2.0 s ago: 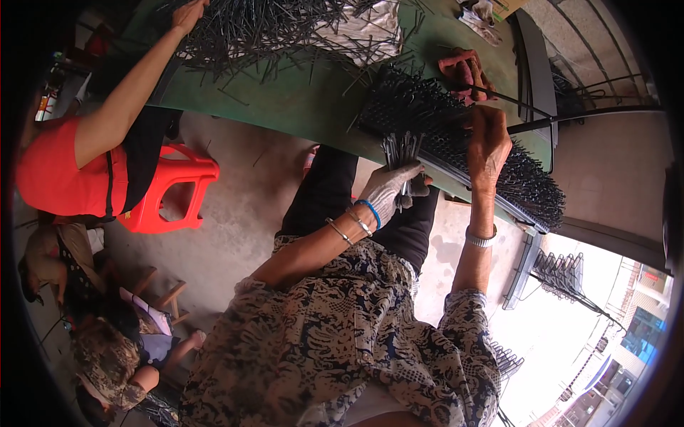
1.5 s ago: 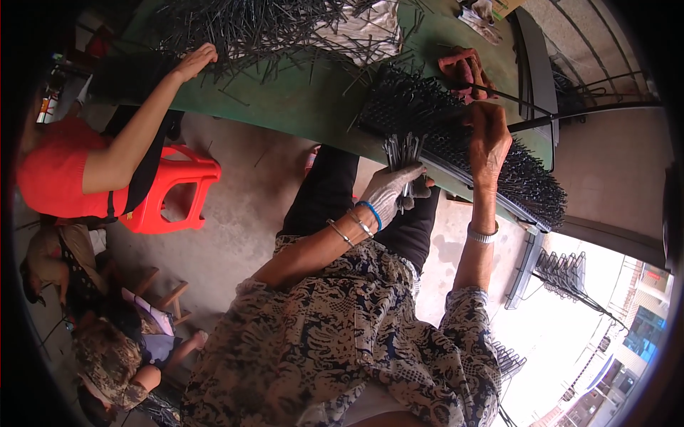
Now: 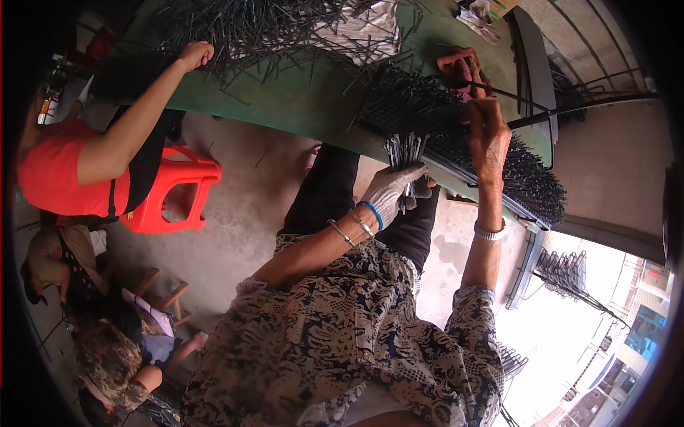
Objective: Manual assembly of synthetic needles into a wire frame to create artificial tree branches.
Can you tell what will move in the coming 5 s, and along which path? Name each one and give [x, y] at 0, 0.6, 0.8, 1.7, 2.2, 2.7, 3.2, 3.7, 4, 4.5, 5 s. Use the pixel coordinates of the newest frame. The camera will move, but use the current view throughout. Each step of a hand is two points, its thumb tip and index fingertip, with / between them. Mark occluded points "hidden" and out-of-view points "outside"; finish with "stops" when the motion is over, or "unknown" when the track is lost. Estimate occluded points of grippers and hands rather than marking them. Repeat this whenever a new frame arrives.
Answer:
left hand: [422, 165]/[425, 170] [422, 167]/[425, 171] [421, 166]/[425, 172] [419, 165]/[423, 170] [415, 161]/[421, 168] [413, 159]/[421, 167] [415, 158]/[419, 170] [419, 158]/[420, 168] [428, 165]/[429, 174] [419, 150]/[424, 161] [421, 158]/[420, 167]
right hand: [474, 107]/[474, 104] [472, 115]/[472, 111] [473, 114]/[473, 111] [453, 109]/[453, 107] [453, 113]/[453, 109] [452, 109]/[451, 103] [456, 110]/[456, 107] [456, 116]/[459, 108] [449, 140]/[447, 135] [485, 126]/[487, 123] [477, 122]/[478, 119]

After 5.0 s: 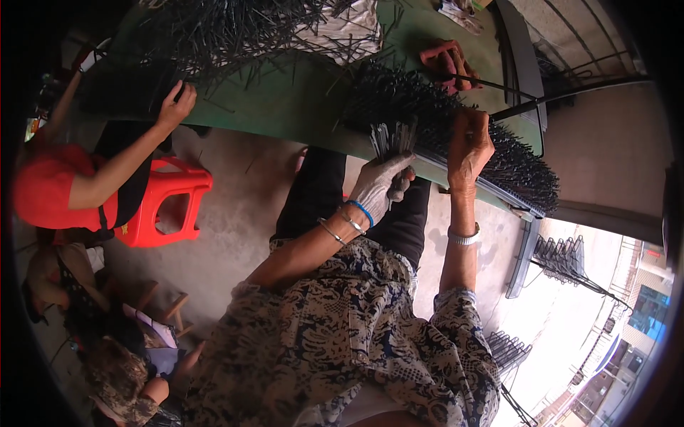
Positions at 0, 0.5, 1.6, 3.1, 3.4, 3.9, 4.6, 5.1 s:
bundle of thin dark needles: [393, 146] [397, 153] [401, 156] [406, 159] [401, 157] [397, 156] [399, 159] [383, 150]
single thin dark needle: hidden hidden hidden [427, 155] [448, 140] hidden hidden hidden
single thin dark needle: hidden hidden hidden hidden hidden hidden [418, 165] [413, 182]
left hand: [408, 154]/[408, 164] [412, 164]/[411, 172] [416, 167]/[417, 172] [420, 173]/[421, 179] [417, 170]/[419, 175] [412, 168]/[415, 175] [415, 172]/[417, 179] [403, 154]/[410, 165]
right hand: [464, 115]/[465, 112] [454, 114]/[455, 112] [450, 135]/[447, 130] [442, 144]/[438, 144] [474, 132]/[471, 131] [471, 126]/[470, 124] [431, 159]/[429, 160] [440, 161]/[438, 160]

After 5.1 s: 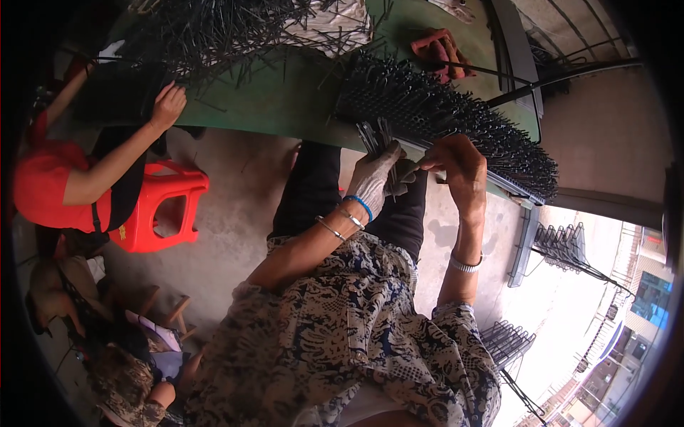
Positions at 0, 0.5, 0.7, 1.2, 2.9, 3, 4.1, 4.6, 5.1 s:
bundle of thin dark needles: [377, 141] [379, 140] [379, 142] [383, 144] [391, 164] [394, 165] [378, 158] [343, 125] [363, 152]
single thin dark needle: hidden hidden hidden hidden hidden hidden [387, 227] [386, 189] hidden
left hand: [398, 144]/[405, 155] [396, 142]/[402, 154] [396, 145]/[403, 156] [397, 148]/[403, 161] [406, 172]/[405, 181] [408, 174]/[406, 181] [392, 157]/[398, 169] [354, 117]/[366, 128] [376, 152]/[383, 162]
right hand: [435, 150]/[433, 149] [476, 124]/[474, 124] [474, 121]/[474, 122] [459, 116]/[460, 118] [416, 158]/[405, 156] [416, 159]/[408, 158] [443, 154]/[431, 153] [402, 201]/[397, 207] [468, 171]/[467, 168]

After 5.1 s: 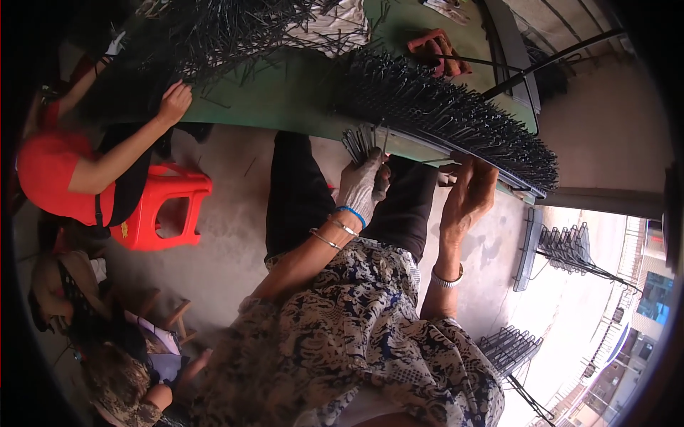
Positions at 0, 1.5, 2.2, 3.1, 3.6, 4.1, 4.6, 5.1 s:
bundle of thin dark needles: [363, 147] [389, 162] [309, 112] [307, 112] [328, 106] [363, 136] [359, 136] [373, 131]
single thin dark needle: hidden hidden hidden hidden hidden [392, 140] [405, 162] hidden
left hand: [376, 147]/[383, 158] [405, 170]/[404, 178] [327, 105]/[333, 112] [325, 111]/[324, 125] [347, 104]/[348, 117] [381, 144]/[383, 158] [379, 141]/[385, 153] [385, 132]/[392, 140]
right hand: [467, 161]/[466, 158] [465, 112]/[462, 110] [451, 114]/[453, 115] [493, 160]/[479, 161] [506, 151]/[492, 150] [412, 141]/[406, 134] [425, 151]/[425, 154] [473, 104]/[473, 103]

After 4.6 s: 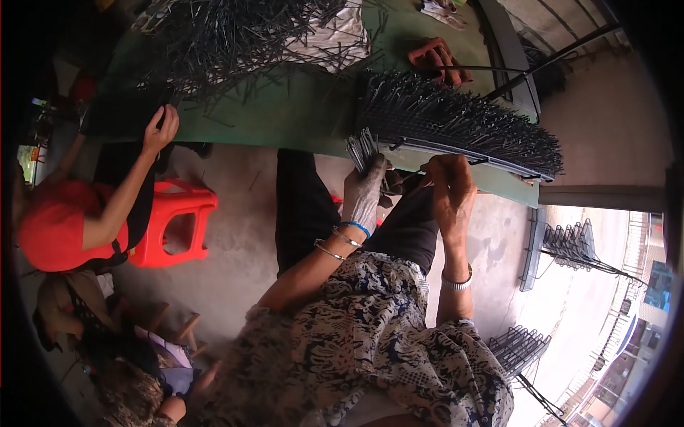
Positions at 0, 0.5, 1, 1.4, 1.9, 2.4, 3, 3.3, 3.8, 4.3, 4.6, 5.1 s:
bundle of thin dark needles: [364, 152] [377, 145] [386, 148] [386, 147] [380, 144] [387, 148] [389, 153] [391, 153] [396, 160] stops
left hand: [384, 156]/[390, 167] [389, 146]/[396, 153] [403, 156]/[403, 164] [406, 157]/[406, 165] [400, 148]/[403, 155] [404, 158]/[404, 163] [406, 163]/[408, 168] [408, 164]/[410, 168] [412, 171]/[413, 174] [408, 166]/[413, 172] [412, 169]/[413, 175] [415, 168]/[416, 172]
right hand: [430, 165]/[430, 168] [474, 115]/[474, 114] [459, 105]/[460, 104] [442, 122]/[443, 118] [459, 131]/[457, 130] [475, 112]/[475, 112] [472, 115]/[470, 114] [454, 112]/[456, 111] [438, 149]/[437, 149] [476, 115]/[476, 115] [466, 115]/[466, 115] [445, 136]/[443, 132]

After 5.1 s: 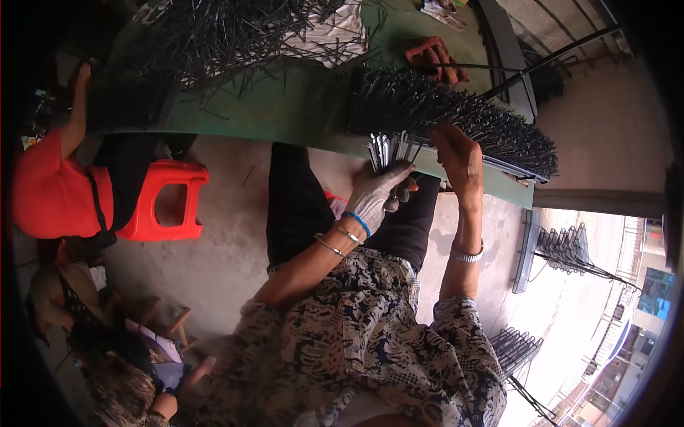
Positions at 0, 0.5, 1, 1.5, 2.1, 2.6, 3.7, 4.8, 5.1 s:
bundle of thin dark needles: [389, 154] [389, 155] [392, 158] [388, 161] [376, 148] [377, 149] [392, 161] [392, 168] [393, 167]
single thin dark needle: hidden hidden [412, 158] [418, 182] hidden hidden hidden hidden hidden
left hand: [408, 165]/[409, 169] [405, 165]/[408, 171] [410, 170]/[413, 176] [407, 168]/[414, 174] [389, 153]/[397, 158] [388, 154]/[394, 159] [406, 170]/[410, 178] [408, 180]/[409, 188] [408, 180]/[409, 187]
right hand: [440, 134]/[438, 130] [474, 120]/[475, 117] [452, 125]/[452, 118] [443, 160]/[441, 162] [477, 133]/[477, 132] [466, 133]/[466, 132] [455, 125]/[456, 120] [477, 136]/[480, 135] [472, 136]/[472, 135]

